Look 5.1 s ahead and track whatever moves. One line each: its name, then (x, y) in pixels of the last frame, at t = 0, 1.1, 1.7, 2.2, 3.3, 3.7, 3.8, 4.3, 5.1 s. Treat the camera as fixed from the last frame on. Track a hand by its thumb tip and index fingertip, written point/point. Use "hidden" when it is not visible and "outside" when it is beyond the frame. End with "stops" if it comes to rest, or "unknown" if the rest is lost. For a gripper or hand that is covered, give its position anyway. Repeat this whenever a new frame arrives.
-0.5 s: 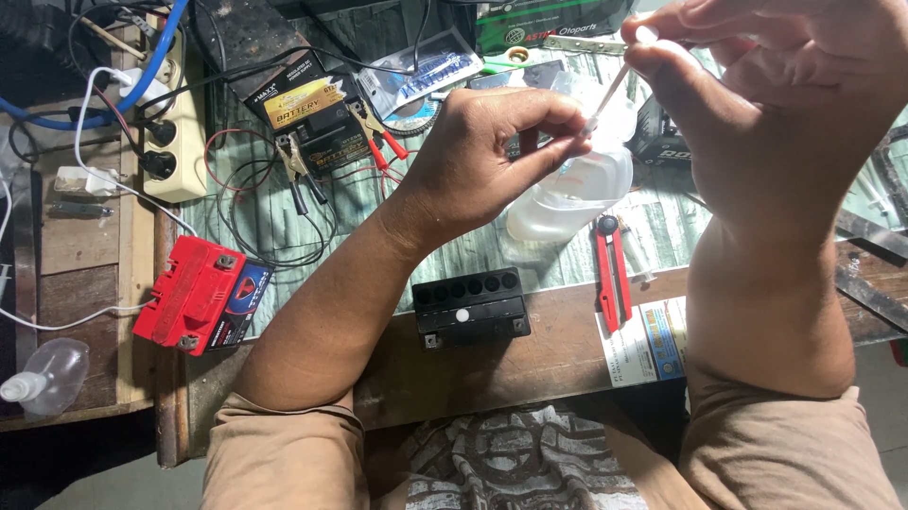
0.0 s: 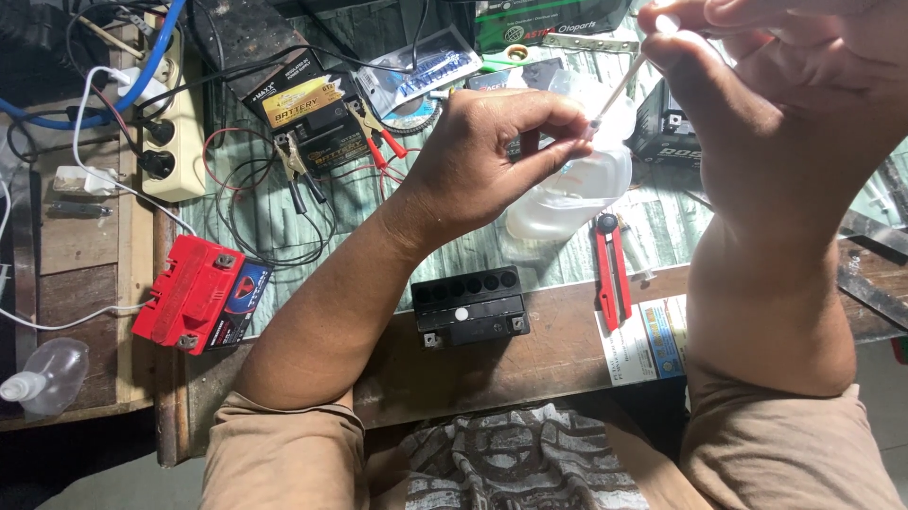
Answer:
thin clear syringe: (616, 93) (626, 175) (435, 243) (410, 258) (406, 256) (406, 256) (407, 256) (403, 261) (400, 267)
left hand: (591, 153)/(582, 142) (589, 195)/(592, 168) (417, 281)/(419, 262) (406, 286)/(403, 270) (404, 284)/(405, 279) (415, 279)/(415, 279) (417, 279)/(417, 278) (415, 280)/(415, 274) (404, 277)/(402, 278)
right hand: (651, 28)/(724, 26) (633, 179)/(674, 120) (427, 278)/(451, 215) (418, 283)/(402, 213) (413, 285)/(405, 219) (416, 277)/(382, 242) (419, 275)/(382, 241) (415, 279)/(372, 239) (415, 276)/(373, 254)

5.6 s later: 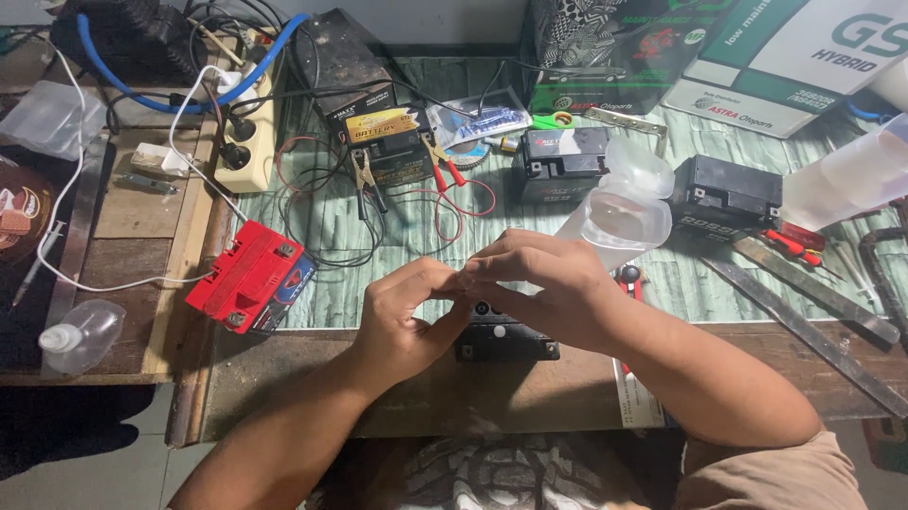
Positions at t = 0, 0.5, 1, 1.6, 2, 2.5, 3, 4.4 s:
thin clear syringe: (476, 275) (481, 274) (486, 274) (591, 289) (610, 316) (645, 308) (709, 305) hidden
left hand: (481, 291)/(481, 288) (481, 294)/(480, 285) (470, 302)/(475, 266) (404, 280)/(426, 209) (425, 272)/(436, 206) (473, 290)/(482, 240) (492, 394)/(511, 287) (473, 343)/(476, 231)
right hand: (478, 287)/(463, 272) (476, 289)/(465, 290) (483, 282)/(482, 257) (605, 298)/(642, 259) (629, 316)/(654, 291) (683, 314)/(697, 305) (724, 315)/(751, 321) (684, 322)/(689, 324)

